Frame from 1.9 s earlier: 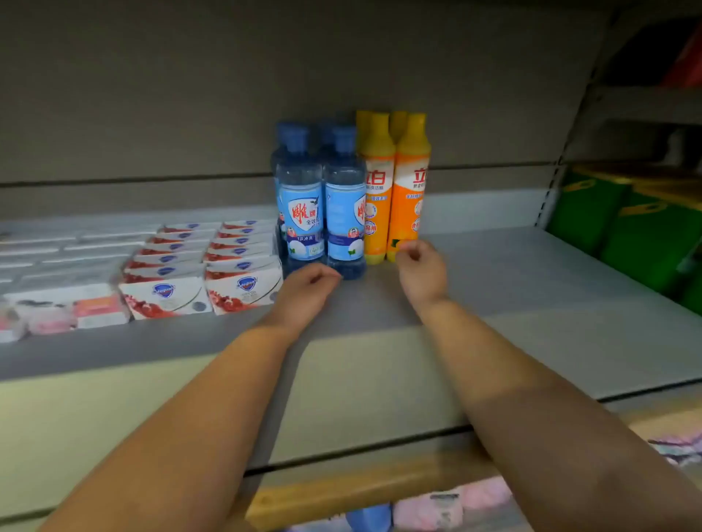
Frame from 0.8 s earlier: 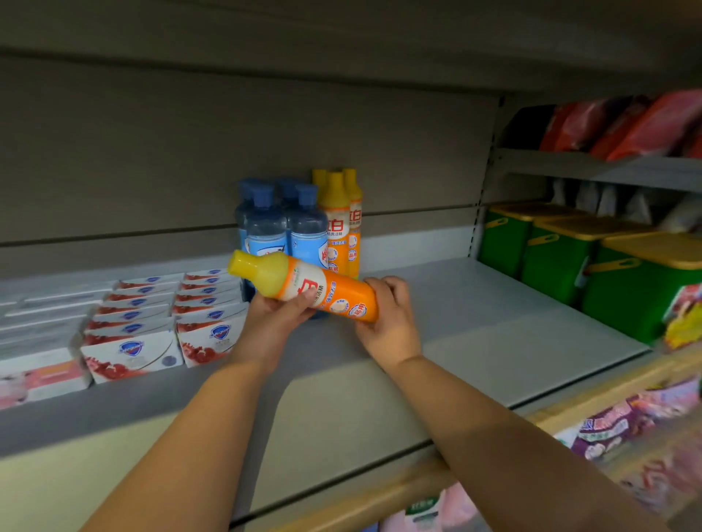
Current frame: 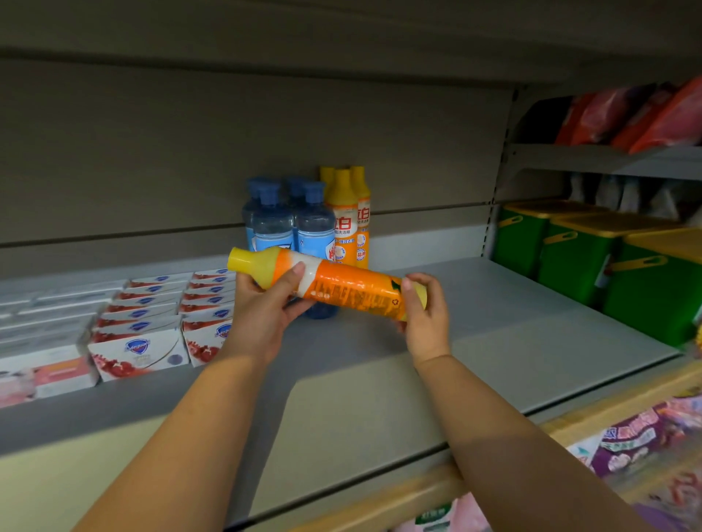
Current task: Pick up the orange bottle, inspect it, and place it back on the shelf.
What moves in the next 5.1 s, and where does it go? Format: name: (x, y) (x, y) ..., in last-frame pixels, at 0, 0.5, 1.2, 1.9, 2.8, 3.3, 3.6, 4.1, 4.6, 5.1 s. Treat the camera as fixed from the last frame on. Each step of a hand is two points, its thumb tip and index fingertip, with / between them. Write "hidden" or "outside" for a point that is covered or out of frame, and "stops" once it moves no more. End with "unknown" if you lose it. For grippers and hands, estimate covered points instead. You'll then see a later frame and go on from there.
orange dish soap bottle with yellow cap: (329, 282) (328, 277) (309, 285) (394, 312) (356, 283) (347, 262) (324, 282) (335, 282) (324, 290) (362, 274)
left hand: (299, 265)/(278, 249) (306, 264)/(282, 244) (273, 252)/(251, 252) (420, 345)/(399, 262) (302, 280)/(324, 274) (313, 272)/(307, 249) (314, 257)/(293, 237) (299, 252)/(309, 239) (327, 271)/(300, 245) (336, 302)/(349, 288)
right hand: (398, 280)/(402, 278) (382, 289)/(392, 294) (354, 302)/(378, 284) (365, 266)/(343, 268) (351, 304)/(389, 246) (408, 268)/(410, 262) (378, 280)/(370, 290) (351, 337)/(340, 311) (321, 355)/(322, 307) (344, 327)/(371, 284)

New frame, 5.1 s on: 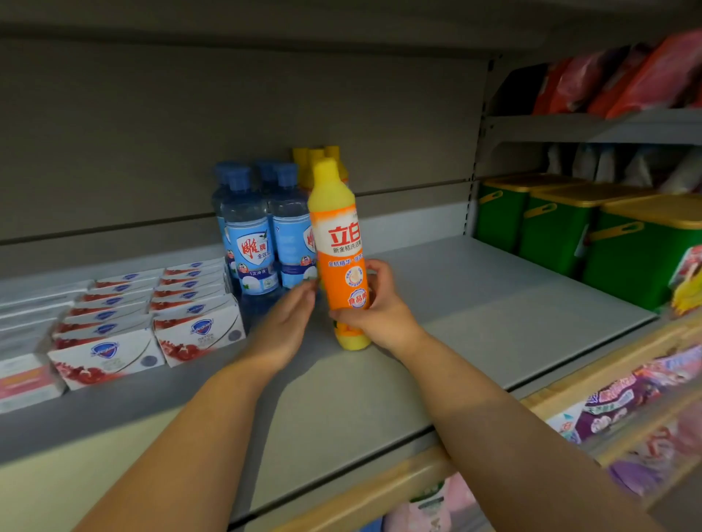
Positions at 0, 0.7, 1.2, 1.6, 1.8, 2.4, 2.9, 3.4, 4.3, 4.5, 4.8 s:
orange dish soap bottle with yellow cap: (340, 257) (390, 206) (395, 197) stops
orange dish soap bottle with yellow cap: (340, 171) (340, 171) (340, 171) (340, 171) (340, 171) (355, 212) (336, 238) (269, 266) (275, 260) (268, 266) (256, 254)
left hand: (317, 289)/(330, 274) (332, 332)/(323, 311) (336, 332)/(326, 311) (336, 331)/(326, 310) (334, 332)/(326, 310) (333, 332)/(325, 311) (325, 276)/(305, 247) (263, 245)/(257, 238) (300, 258)/(267, 242) (285, 255)/(256, 252) (284, 250)/(259, 247)
right hand: (327, 314)/(352, 268) (379, 244)/(398, 233) (387, 233)/(402, 226) (391, 237)/(413, 222) (340, 247)/(350, 226) (343, 261)/(364, 250) (345, 298)/(365, 274) (342, 293)/(364, 263) (367, 267)/(372, 268) (364, 274)/(368, 262) (373, 262)/(356, 299)

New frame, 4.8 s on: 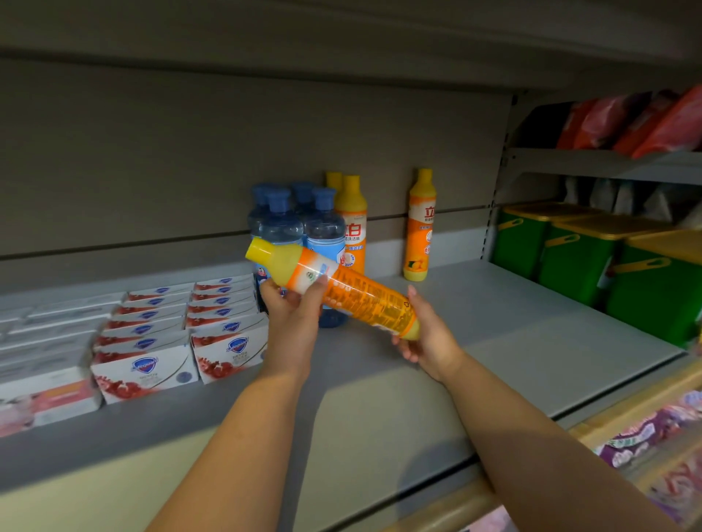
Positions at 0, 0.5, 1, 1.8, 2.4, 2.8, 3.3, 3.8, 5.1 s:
orange dish soap bottle with yellow cap: (337, 289) (325, 291) (347, 281) (341, 268) (356, 292) (342, 309) (373, 335) (361, 330) (451, 233)
left hand: (325, 274)/(299, 269) (277, 261)/(267, 261) (296, 263)/(297, 256) (327, 256)/(279, 211) (373, 283)/(335, 247) (320, 248)/(307, 242) (334, 265)/(314, 252) (339, 254)/(311, 248) (345, 348)/(339, 327)
right hand: (408, 287)/(388, 323) (371, 319)/(390, 281) (385, 298)/(413, 266) (392, 290)/(360, 310) (347, 343)/(345, 294) (321, 362)/(335, 321) (380, 329)/(332, 366) (333, 367)/(333, 324) (424, 270)/(447, 254)

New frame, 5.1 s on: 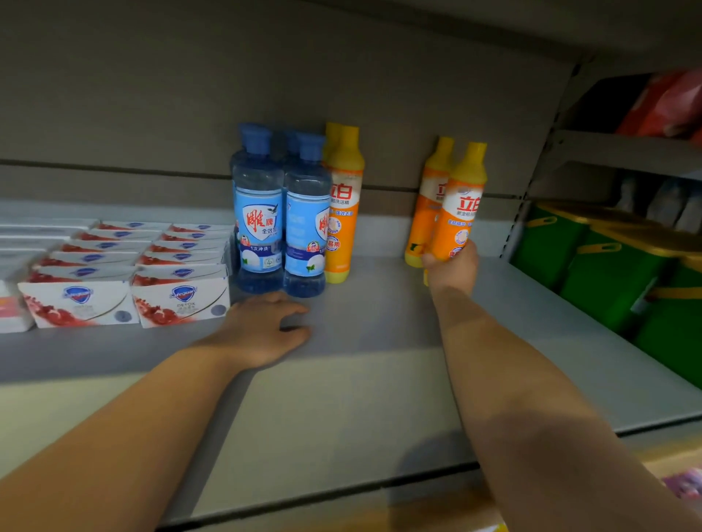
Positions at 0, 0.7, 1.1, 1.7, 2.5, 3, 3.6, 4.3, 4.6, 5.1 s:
orange dish soap bottle with yellow cap: (343, 205) (343, 205) (346, 206) (272, 242) (261, 240) (290, 245) (297, 235) (285, 221) (327, 237) (304, 229)
left hand: (309, 321)/(310, 298) (311, 323)/(310, 299) (311, 322)/(308, 300) (262, 212)/(264, 192) (233, 222)/(234, 172) (263, 226)/(251, 202) (245, 207)/(253, 203) (291, 221)/(245, 179) (270, 235)/(294, 245) (264, 231)/(259, 219)
right hand: (424, 255)/(455, 242) (408, 243)/(450, 212) (322, 254)/(347, 228) (298, 320)/(299, 265) (380, 252)/(372, 260) (374, 249)/(371, 263) (371, 257)/(376, 243) (384, 245)/(365, 241) (378, 241)/(405, 212) (373, 250)/(396, 214)

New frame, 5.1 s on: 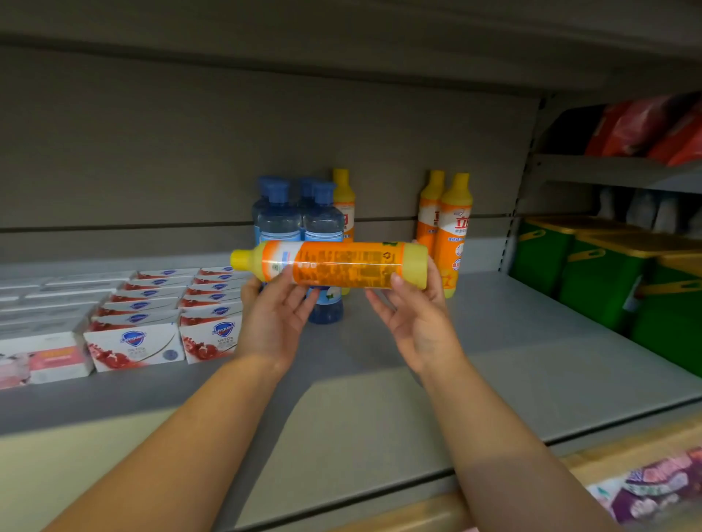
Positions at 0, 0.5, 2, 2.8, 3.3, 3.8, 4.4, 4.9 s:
orange dish soap bottle with yellow cap: (332, 264) (313, 265) (380, 268) (400, 229) stops
orange dish soap bottle with yellow cap: (343, 218) (343, 218) (343, 218) (343, 218) (343, 218) (343, 218) (388, 249) (305, 328)
left hand: (294, 269)/(286, 258) (296, 247)/(251, 218) (324, 321)/(330, 321) (329, 348)/(330, 324) (331, 348)/(331, 325) (330, 347)/(330, 323) (330, 343)/(327, 325) (332, 273)/(301, 252)
right hand: (390, 276)/(405, 244) (389, 278)/(392, 268) (344, 319)/(384, 300) (383, 265)/(413, 256) (390, 261)/(415, 256) (328, 272)/(346, 250) (349, 300)/(369, 281) (349, 345)/(371, 306)

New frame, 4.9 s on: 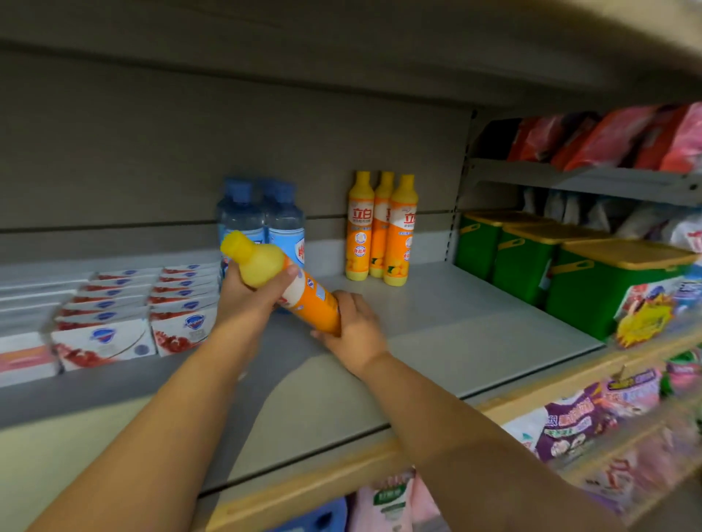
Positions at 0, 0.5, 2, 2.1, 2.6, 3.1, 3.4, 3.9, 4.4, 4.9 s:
orange dish soap bottle with yellow cap: (287, 285) (289, 267) (355, 290) (325, 271) (298, 280) (277, 303) (278, 275) (251, 281) (274, 273) (324, 276)
left hand: (296, 264)/(267, 247) (247, 243)/(251, 234) (370, 324)/(353, 259) (340, 288)/(314, 242) (237, 254)/(261, 261) (249, 255)/(260, 265) (248, 245)/(253, 237) (200, 225)/(223, 227) (289, 252)/(277, 235) (288, 273)/(292, 265)
right hand: (314, 330)/(332, 294) (347, 285)/(369, 263) (329, 294)/(320, 289) (358, 275)/(338, 280) (320, 302)/(362, 260) (289, 349)/(297, 287) (346, 279)/(336, 273) (284, 361)/(286, 318) (276, 347)/(297, 303) (295, 336)/(309, 300)

